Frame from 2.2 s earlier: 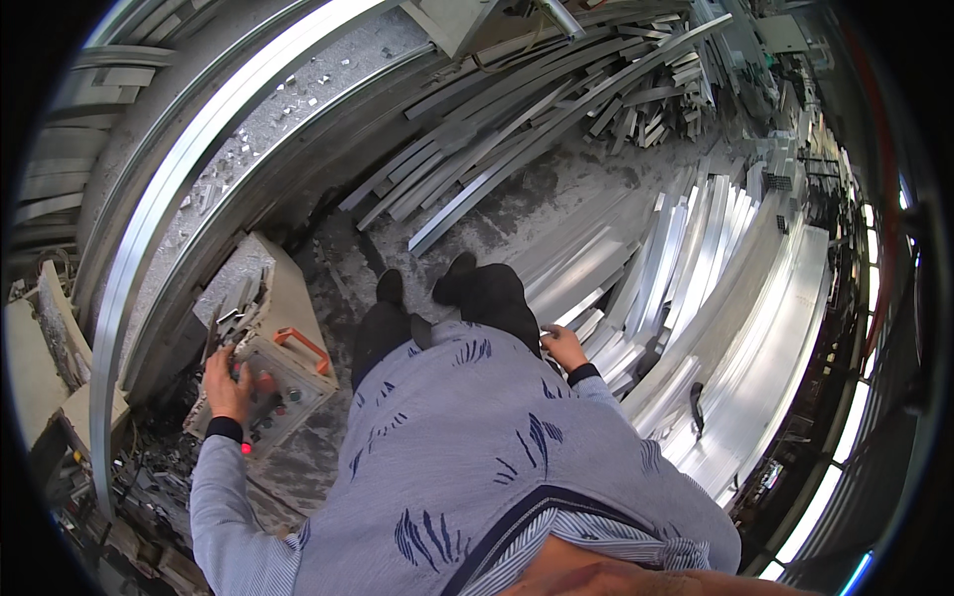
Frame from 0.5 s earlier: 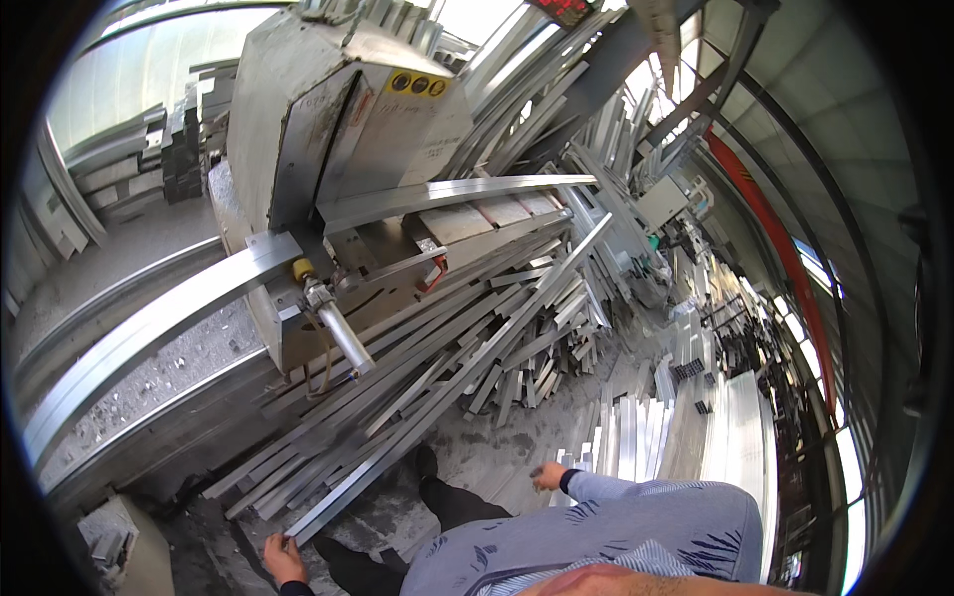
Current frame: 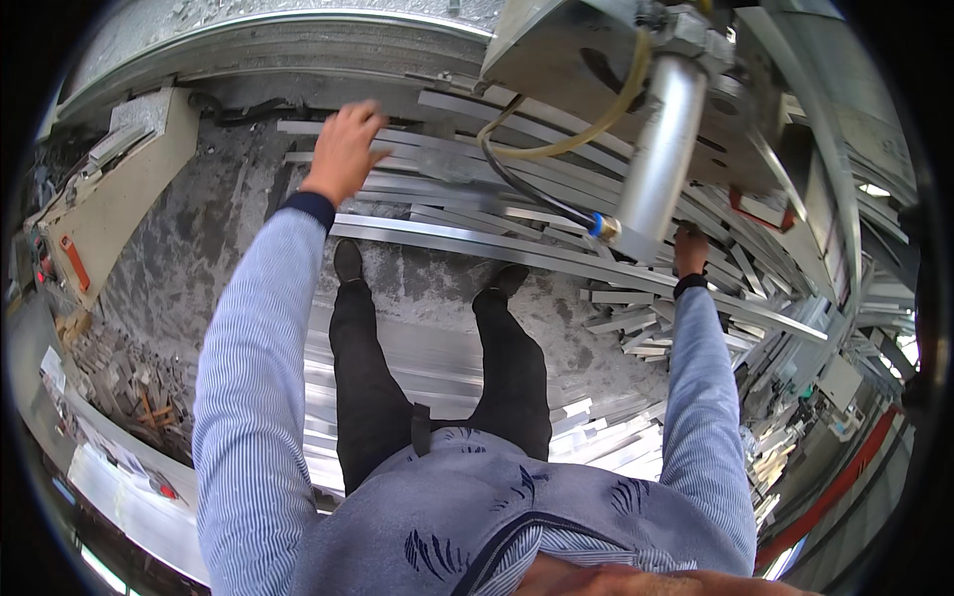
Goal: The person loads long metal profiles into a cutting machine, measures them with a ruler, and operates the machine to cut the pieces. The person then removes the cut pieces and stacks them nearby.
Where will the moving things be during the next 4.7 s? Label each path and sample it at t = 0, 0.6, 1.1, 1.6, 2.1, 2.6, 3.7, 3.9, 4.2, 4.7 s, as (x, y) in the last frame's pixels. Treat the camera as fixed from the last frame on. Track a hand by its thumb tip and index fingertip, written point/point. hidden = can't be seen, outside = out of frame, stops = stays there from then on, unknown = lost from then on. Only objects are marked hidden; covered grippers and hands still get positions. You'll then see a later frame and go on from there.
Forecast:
left hand: (384, 152)/(381, 122) (419, 81)/(434, 17) (419, 78)/(433, 17) (421, 80)/(433, 17) (422, 80)/(433, 17) (420, 82)/(432, 17) (418, 81)/(431, 18) (413, 77)/(429, 22) (408, 89)/(421, 24) (417, 87)/(427, 21)
right hand: (679, 228)/(681, 225) (698, 186)/(692, 183) (699, 181)/(693, 178) (702, 181)/(696, 178) (702, 182)/(696, 177) (702, 182)/(696, 177) (709, 189)/(702, 183) (674, 220)/(672, 215) (517, 374)/(525, 363) (505, 402)/(517, 384)

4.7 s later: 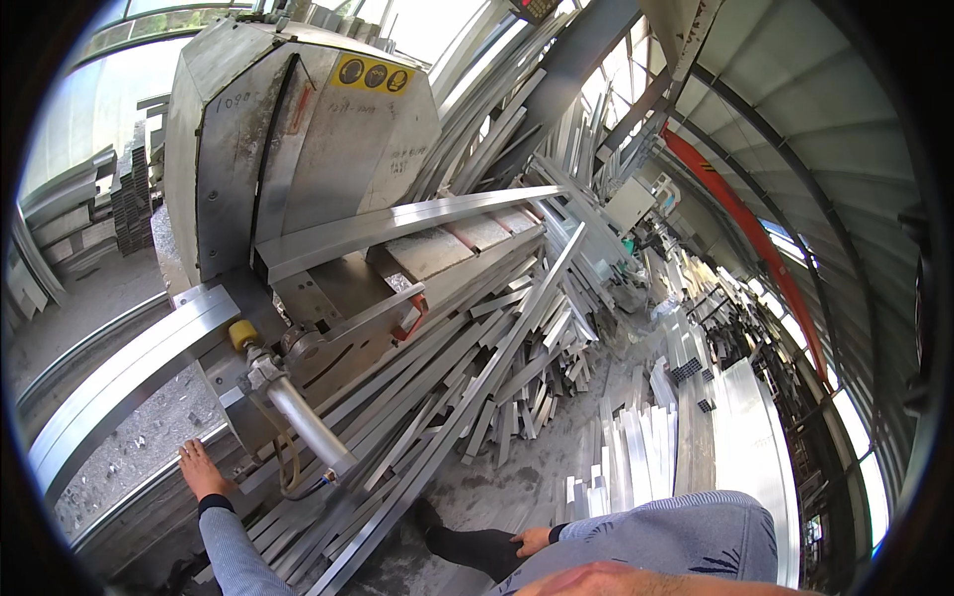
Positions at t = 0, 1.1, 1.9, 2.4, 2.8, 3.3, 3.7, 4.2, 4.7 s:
left hand: (232, 485)/(192, 440) (296, 561)/(265, 546) outside outside outside outside outside unknown
right hand: (518, 555)/(509, 542) (481, 448)/(475, 442) (290, 263)/(274, 259) (341, 245)/(326, 246) (270, 273)/(246, 250) unknown

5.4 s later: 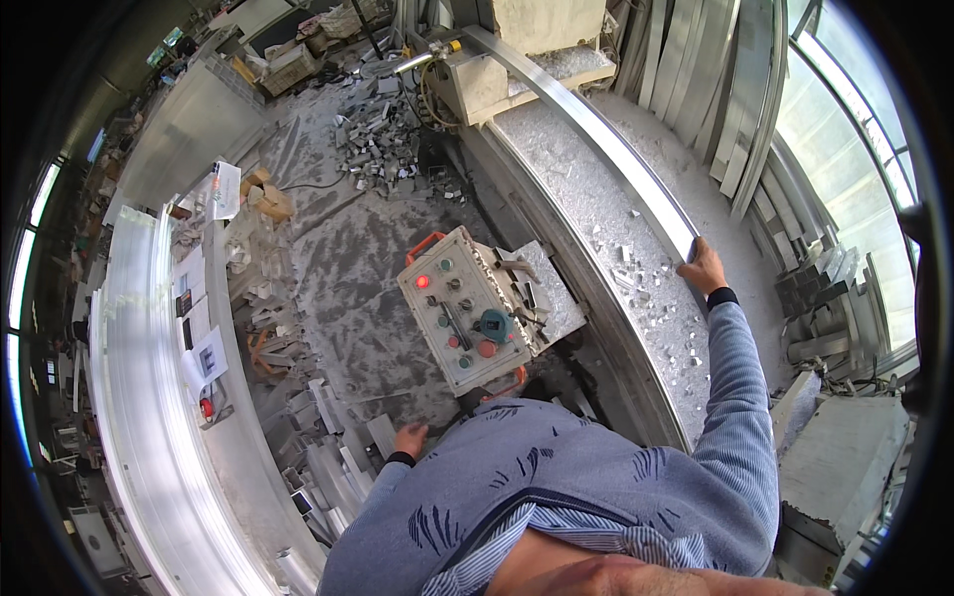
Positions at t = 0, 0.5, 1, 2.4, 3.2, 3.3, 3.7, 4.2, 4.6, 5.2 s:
long silver aluminium profile: (663, 212) (671, 216) (664, 204) (592, 124) (577, 108) (523, 56) stops
left hand: (427, 428)/(418, 424) (432, 429)/(424, 428) (413, 413)/(407, 408) (314, 224)/(315, 218) (475, 39)/(478, 31) stops
right hand: (681, 270)/(693, 247) (687, 272)/(700, 253) (692, 278)/(710, 246) (533, 141)/(540, 128) (585, 135)/(596, 118) stops

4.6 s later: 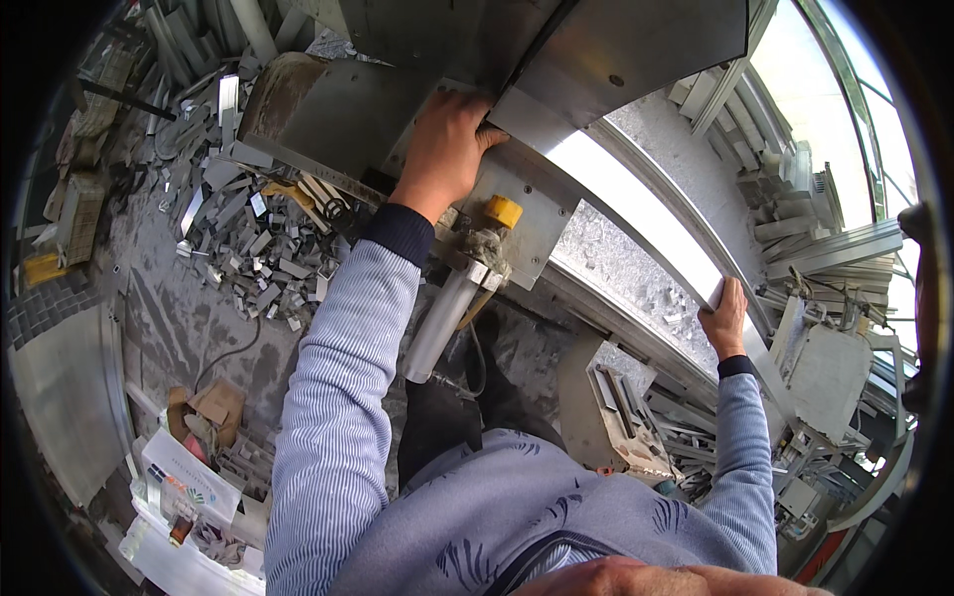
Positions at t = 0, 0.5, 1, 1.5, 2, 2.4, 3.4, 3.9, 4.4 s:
long silver aluminium profile: (701, 274) (697, 266) (699, 273) (715, 251) (705, 237) (716, 281) hidden hidden hidden
left hand: (503, 131)/(498, 103) (502, 137)/(495, 107) (503, 135)/(493, 109) (345, 271)/(326, 258) (410, 488)/(407, 486) (367, 492)/(368, 485) (191, 453)/(191, 448) (123, 408)/(123, 406) (127, 389)/(133, 394)
right hand: (708, 306)/(722, 282) (709, 310)/(723, 282) (709, 310)/(724, 284) (723, 284)/(737, 255) (717, 279)/(735, 243) (620, 337)/(644, 307) (289, 294)/(288, 282) (88, 281)/(91, 273) (100, 304)/(103, 298)

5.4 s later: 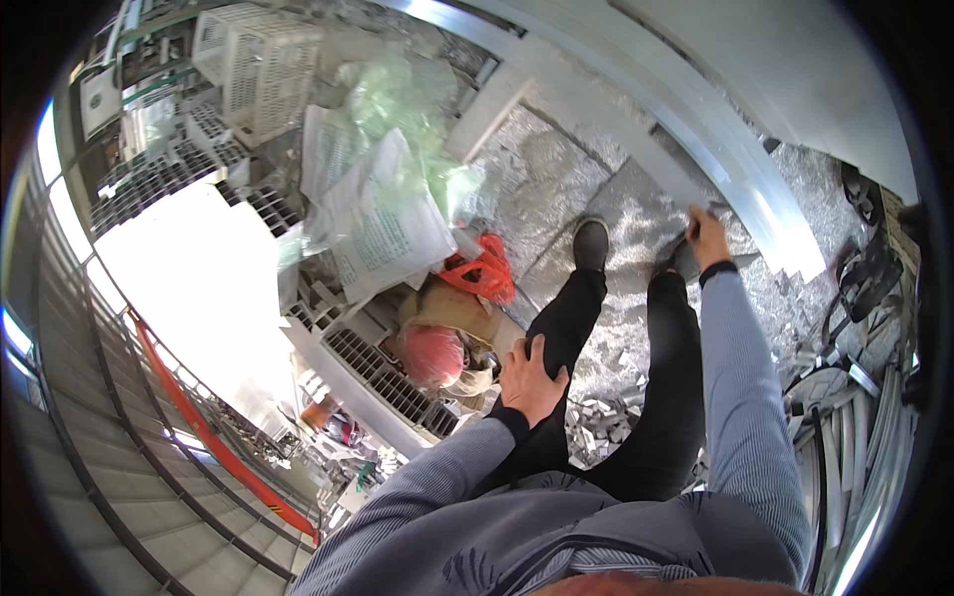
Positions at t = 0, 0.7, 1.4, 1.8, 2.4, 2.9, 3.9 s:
long silver aluminium profile with handwritten marks: (544, 67) (491, 248) (430, 328) hidden hidden outside (461, 587)
left hand: (560, 369)/(538, 336) (446, 160)/(479, 160) (243, 475)/(274, 423) unknown
right hand: (695, 208)/(696, 217) (648, 574)/(643, 578) (625, 546)/(628, 538) (603, 556)/(607, 546) (474, 503)/(478, 496) outside (434, 577)/(432, 589)

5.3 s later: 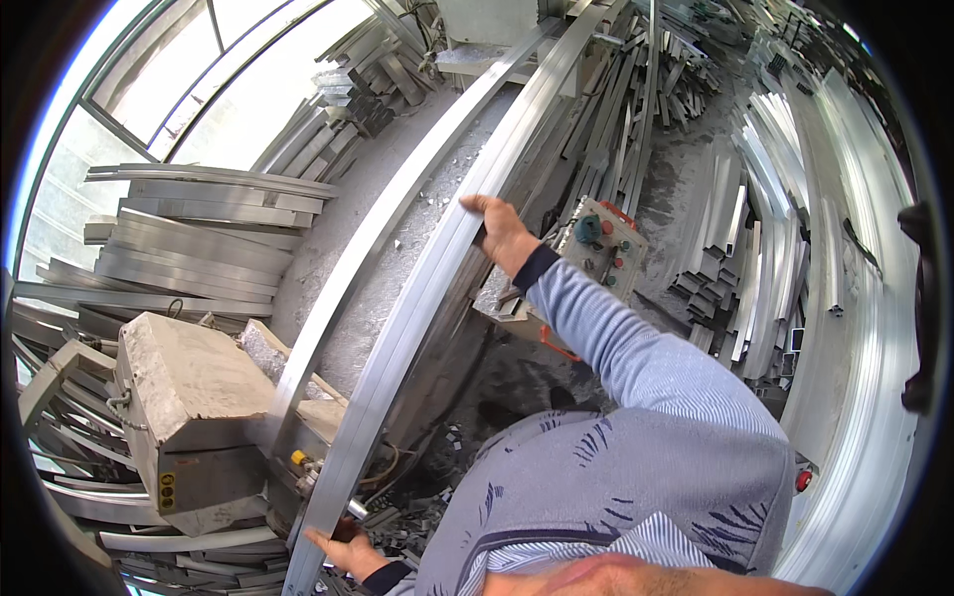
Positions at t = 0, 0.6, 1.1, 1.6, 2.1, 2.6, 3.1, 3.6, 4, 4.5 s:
long silver aluminium profile with handwritten marks: (422, 291) (407, 225) (418, 198) (417, 197) (420, 201) (423, 204) (387, 271) stops
left hand: (302, 530)/(314, 514) (299, 418)/(311, 405) (308, 388)/(319, 377) (308, 385)/(319, 373) (312, 382)/(323, 371) (322, 379)/(332, 369) (333, 361)/(346, 358) (330, 352)/(349, 352) stops
right hand: (466, 197)/(459, 200) (455, 140)/(451, 144) (458, 136)/(454, 140) (459, 135)/(455, 140) (462, 140)/(459, 145) (468, 140)/(465, 145) (477, 128)/(472, 137) (468, 145)/(465, 138) (481, 156)/(469, 134) (480, 158)/(468, 138)

